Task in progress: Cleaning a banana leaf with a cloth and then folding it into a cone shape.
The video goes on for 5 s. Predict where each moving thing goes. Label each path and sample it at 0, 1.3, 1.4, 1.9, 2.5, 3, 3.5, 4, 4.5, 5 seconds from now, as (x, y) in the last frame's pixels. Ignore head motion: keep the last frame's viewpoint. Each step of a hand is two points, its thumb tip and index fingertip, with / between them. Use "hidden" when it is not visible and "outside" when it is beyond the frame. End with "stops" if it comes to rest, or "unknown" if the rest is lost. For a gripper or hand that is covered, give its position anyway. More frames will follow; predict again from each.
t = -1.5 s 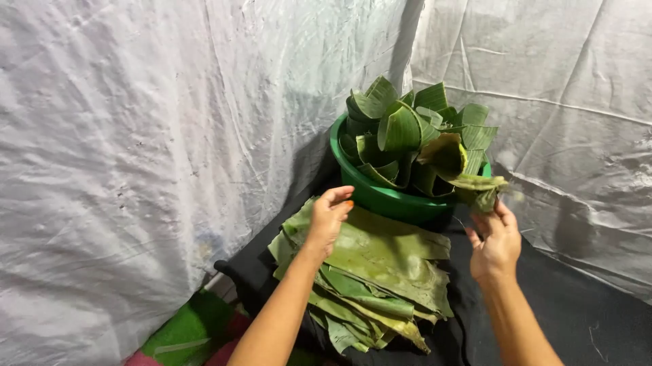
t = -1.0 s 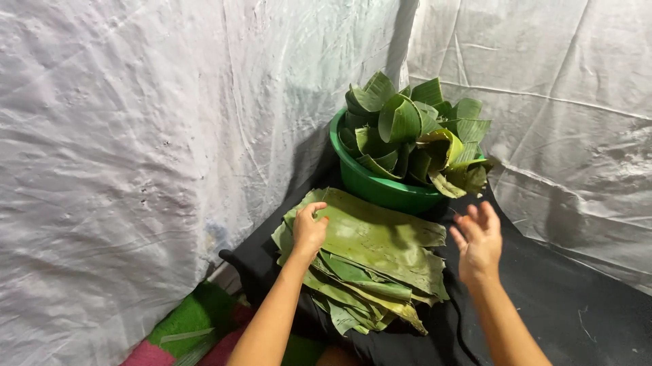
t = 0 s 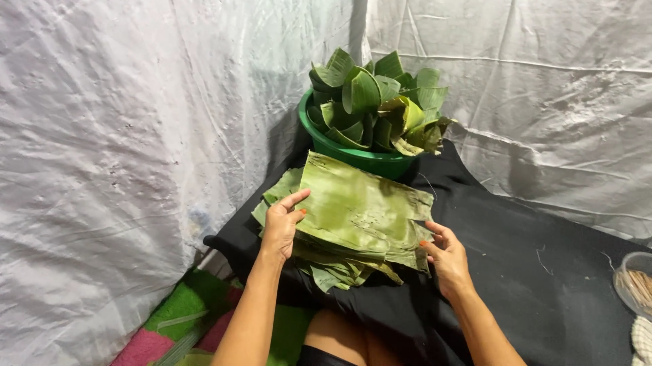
banana leaf sheet with torn end: (364, 211) (522, 281) (527, 287) (517, 297) (527, 298) (517, 292) (519, 294) (528, 297) (519, 297) (522, 297)
white checkered cloth: (643, 341) (643, 341) (643, 341) (643, 341) outside (562, 292) (565, 314) (492, 264) (571, 289) (536, 303)
left hand: (304, 215)/(309, 193) (440, 270)/(455, 251) (451, 277)/(466, 257) (452, 290)/(458, 266) (455, 283)/(457, 254) (451, 282)/(458, 264) (447, 283)/(458, 266) stops
right hand: (423, 245)/(426, 224) (601, 343)/(619, 325) (604, 343)/(631, 327) (584, 356)/(609, 333) outside/(647, 350) (566, 333)/(547, 294) (554, 339)/(540, 321) (489, 285)/(472, 270) (573, 314)/(555, 294) (530, 323)/(518, 311)

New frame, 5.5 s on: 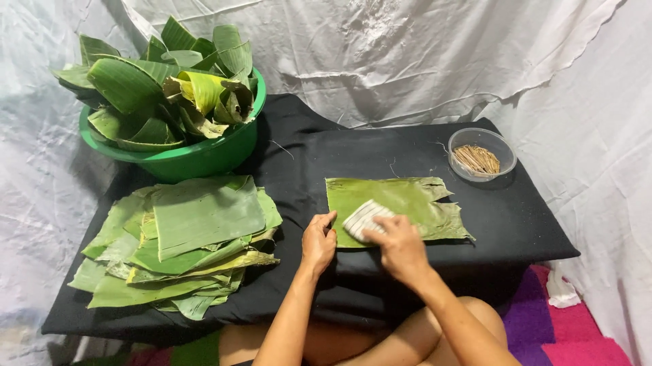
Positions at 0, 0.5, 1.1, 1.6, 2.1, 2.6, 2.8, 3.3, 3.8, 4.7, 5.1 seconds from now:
white checkered cloth: (368, 221) (429, 203) (415, 189) (398, 211) (398, 211) (411, 204) (375, 206) (413, 210) (356, 210) (384, 209) (360, 210)
left hand: (332, 233)/(336, 213) (332, 234)/(335, 213) (332, 234)/(335, 213) (331, 235)/(335, 214) (375, 221)/(377, 204) (425, 224)/(421, 204) (384, 223)/(384, 206) (429, 233)/(426, 212) (372, 227)/(367, 207) (398, 229)/(397, 209) (374, 227)/(373, 208)
right hand: (386, 239)/(363, 235) (441, 224)/(423, 216) (421, 209)/(406, 200) (460, 219)/(460, 202) (456, 226)/(457, 216) stops

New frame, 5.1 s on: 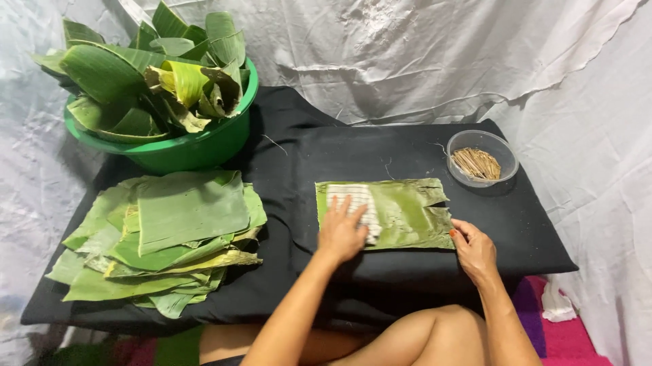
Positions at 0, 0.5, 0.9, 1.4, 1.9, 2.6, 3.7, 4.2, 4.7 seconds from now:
banana leaf sheet with torn end: (384, 215) (384, 213) (383, 213) (381, 214) (382, 215) (384, 205) (388, 227) stops
white checkered cloth: (352, 210) (401, 210) (401, 215) (401, 215) (451, 200) (494, 223) (443, 190) (405, 198) (408, 199)
left hand: (364, 228)/(365, 208) (416, 231)/(414, 211) (344, 213)/(342, 195) (328, 225)/(325, 202) (323, 228)/(321, 194) (319, 220)/(326, 204) (330, 227)/(333, 197) (325, 231)/(329, 202) (326, 230)/(328, 202)
right hand: (451, 234)/(449, 223) (450, 233)/(449, 222) (452, 232)/(450, 220) (424, 225)/(425, 208) (456, 231)/(445, 211) (443, 212)/(457, 182) (456, 212)/(444, 190) (399, 216)/(393, 203) (409, 219)/(397, 205)

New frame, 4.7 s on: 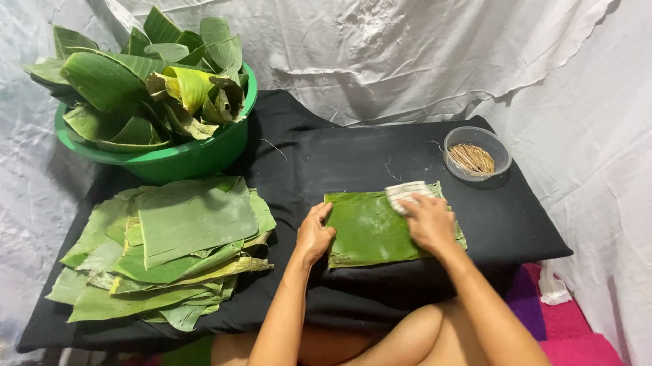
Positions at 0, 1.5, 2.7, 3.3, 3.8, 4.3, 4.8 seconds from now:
white checkered cloth: (410, 198) (419, 229) (437, 199) (409, 212) (419, 218) (417, 216) (355, 215)
left hand: (332, 233)/(332, 204) (332, 232)/(333, 203) (334, 232)/(334, 203) (333, 232)/(333, 203) (333, 232)/(337, 205) (428, 222)/(423, 208) (368, 240)/(373, 227)
right hand: (412, 217)/(399, 204) (436, 245)/(417, 249) (443, 213)/(423, 207) (414, 216)/(406, 205) (441, 209)/(449, 188) (441, 207)/(440, 199) (444, 208)/(441, 200)

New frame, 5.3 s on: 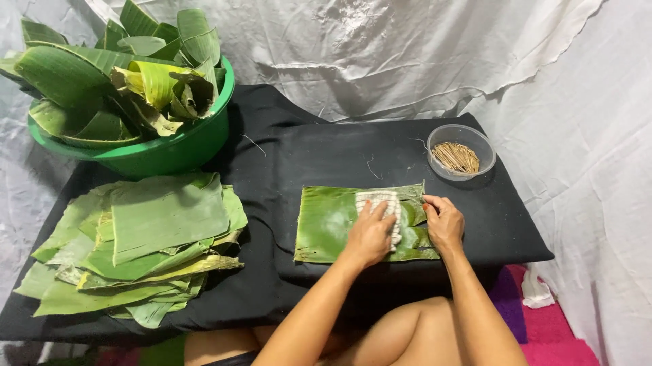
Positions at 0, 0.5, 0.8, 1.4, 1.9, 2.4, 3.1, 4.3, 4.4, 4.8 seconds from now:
banana leaf sheet with torn end: (364, 224) (368, 222) (365, 222) (364, 222) (368, 222) (368, 221) (368, 223) (374, 201) (369, 204) (364, 221)
white checkered cloth: (379, 213) (351, 209) (372, 216) (388, 211) (315, 215) (360, 220) (366, 212) (478, 226) stops
left hand: (384, 234)/(394, 221) (362, 213)/(357, 199) (376, 232)/(383, 229) (390, 229)/(398, 220) (317, 232)/(328, 217) (342, 217)/(340, 203) (307, 226)/(300, 204) (303, 211)/(309, 202) (295, 208)/(303, 200) (291, 220)/(302, 206)
right hand: (425, 207)/(422, 199) (426, 206)/(423, 198) (425, 208)/(423, 200) (426, 208)/(422, 200) (425, 208)/(422, 201) (427, 208)/(423, 200) (363, 231)/(366, 209) (440, 193)/(443, 181) (445, 193)/(441, 185) (439, 223)/(420, 217)

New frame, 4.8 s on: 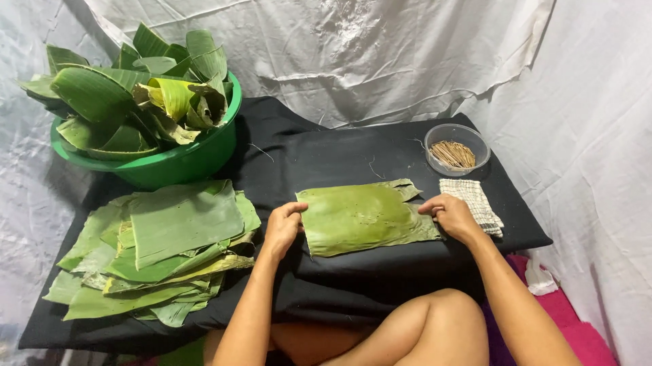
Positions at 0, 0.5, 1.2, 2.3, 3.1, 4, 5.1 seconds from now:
banana leaf sheet with torn end: (367, 217) (372, 230) (367, 219) (375, 221) (380, 234) stops
left hand: (298, 219)/(308, 206) (326, 218)/(314, 205) (336, 206)/(337, 201) (334, 223)/(345, 209) (351, 226)/(354, 216) (348, 230)/(355, 216) (331, 234)/(341, 208)
right hand: (437, 214)/(419, 210) (422, 206)/(416, 175) (424, 199)/(427, 188) (394, 214)/(407, 191) (398, 212)/(405, 202) (412, 201)/(413, 189) (418, 200)/(405, 199)

